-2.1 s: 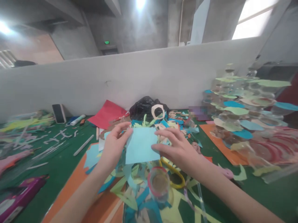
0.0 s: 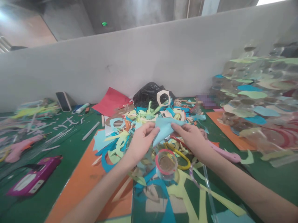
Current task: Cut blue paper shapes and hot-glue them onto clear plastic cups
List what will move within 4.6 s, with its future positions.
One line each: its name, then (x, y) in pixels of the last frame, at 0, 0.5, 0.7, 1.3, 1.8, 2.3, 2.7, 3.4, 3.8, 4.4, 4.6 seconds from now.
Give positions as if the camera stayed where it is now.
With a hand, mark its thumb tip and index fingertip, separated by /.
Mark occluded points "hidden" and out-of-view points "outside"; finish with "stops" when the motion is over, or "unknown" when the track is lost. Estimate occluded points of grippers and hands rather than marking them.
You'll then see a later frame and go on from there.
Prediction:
light blue paper sheet: (165, 129) (167, 120) (169, 119) (163, 117) (164, 128) (163, 124) (163, 123) (164, 130) (166, 126) (168, 130) (168, 130)
left hand: (161, 127)/(159, 130) (164, 126)/(161, 127) (167, 131)/(164, 136) (166, 129)/(163, 131) (169, 133)/(169, 127) (162, 128)/(163, 130) (163, 129)/(165, 129) (160, 129)/(163, 128) (162, 129)/(165, 129) (165, 135)/(163, 141) (165, 134)/(162, 140)
right hand: (170, 124)/(174, 135) (167, 124)/(171, 133) (165, 128)/(166, 132) (183, 113)/(182, 114) (176, 134)/(168, 130) (171, 130)/(170, 134) (169, 128)/(170, 132) (173, 134)/(167, 135) (167, 131)/(170, 138) (169, 127)/(173, 136) (168, 127)/(171, 134)

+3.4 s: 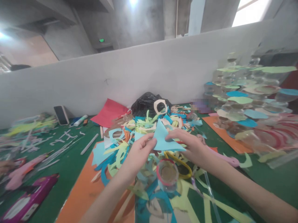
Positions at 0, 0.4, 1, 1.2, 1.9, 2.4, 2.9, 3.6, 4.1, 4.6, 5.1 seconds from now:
light blue paper sheet: (163, 139) (165, 135) (168, 139) (168, 139) (170, 140) (167, 136) (163, 134) (161, 134) (162, 134) (162, 133) (144, 127)
left hand: (160, 139)/(162, 137) (162, 139)/(164, 139) (165, 144)/(163, 150) (164, 144)/(162, 149) (164, 145)/(162, 149) (160, 140)/(156, 148) (157, 138)/(153, 146) (155, 137)/(153, 146) (156, 139)/(154, 147) (157, 141)/(155, 146) (146, 131)/(143, 137)
right hand: (172, 143)/(166, 144) (166, 140)/(170, 146) (167, 136)/(173, 145) (166, 137)/(171, 143) (170, 132)/(171, 141) (159, 150)/(157, 146) (164, 142)/(167, 144) (164, 143)/(167, 144) (165, 143)/(168, 135) (169, 136)/(168, 135) (175, 157)/(178, 149)

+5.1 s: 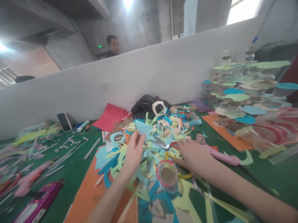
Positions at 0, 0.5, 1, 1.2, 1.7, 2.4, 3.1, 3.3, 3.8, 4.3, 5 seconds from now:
light blue paper sheet: (143, 129) (136, 128) (133, 127) (130, 126) (140, 126) (144, 128) (146, 127) (145, 128) (146, 128) (147, 128) (148, 131)
scissors with red and yellow handles: (176, 154) (173, 151) (174, 148) (173, 142) (176, 149) (173, 150) stops
left hand: (145, 134)/(143, 140) (138, 132)/(137, 139) (133, 131)/(134, 137) (131, 132)/(132, 136) (142, 134)/(141, 137) (147, 136)/(146, 139) (151, 137)/(150, 143) (150, 137)/(150, 144) (152, 137)/(150, 146) (151, 137)/(149, 148) (149, 136)/(147, 149)
right hand: (175, 158)/(179, 149) (178, 142)/(177, 144) (176, 154)/(176, 149) (178, 149)/(173, 138) (164, 154)/(174, 155) (160, 156)/(173, 160) (163, 158)/(175, 160) (162, 156)/(175, 159) (163, 154)/(175, 158) (162, 157)/(173, 158) (162, 157)/(175, 160)

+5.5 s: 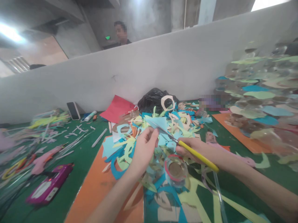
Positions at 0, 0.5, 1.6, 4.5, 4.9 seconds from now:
light blue paper sheet: (158, 124) (160, 125) (147, 129) (150, 131) (151, 131)
scissors with red and yellow handles: (184, 146) (184, 144) (189, 130) (177, 140) (177, 140)
pink hot glue gun: (215, 146) (215, 146) hidden hidden (235, 172)
left hand: (158, 129)/(155, 142) (159, 128)/(155, 140) (150, 128)/(145, 130) stops
right hand: (170, 151)/(186, 154) (170, 148)/(186, 154) (177, 132)/(190, 143) unknown

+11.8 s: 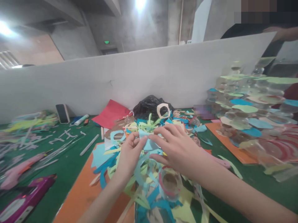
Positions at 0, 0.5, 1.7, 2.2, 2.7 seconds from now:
light blue paper sheet: (146, 141) (148, 140) (168, 137) (166, 142) (170, 180)
left hand: (147, 135)/(144, 139) (145, 134)/(142, 135) (144, 144)/(148, 134) (156, 144)/(148, 156) (155, 169)/(151, 185)
right hand: (151, 154)/(151, 140) (155, 140)/(156, 143) (177, 131)/(176, 134) (180, 140)/(179, 143) (185, 169)/(195, 185)

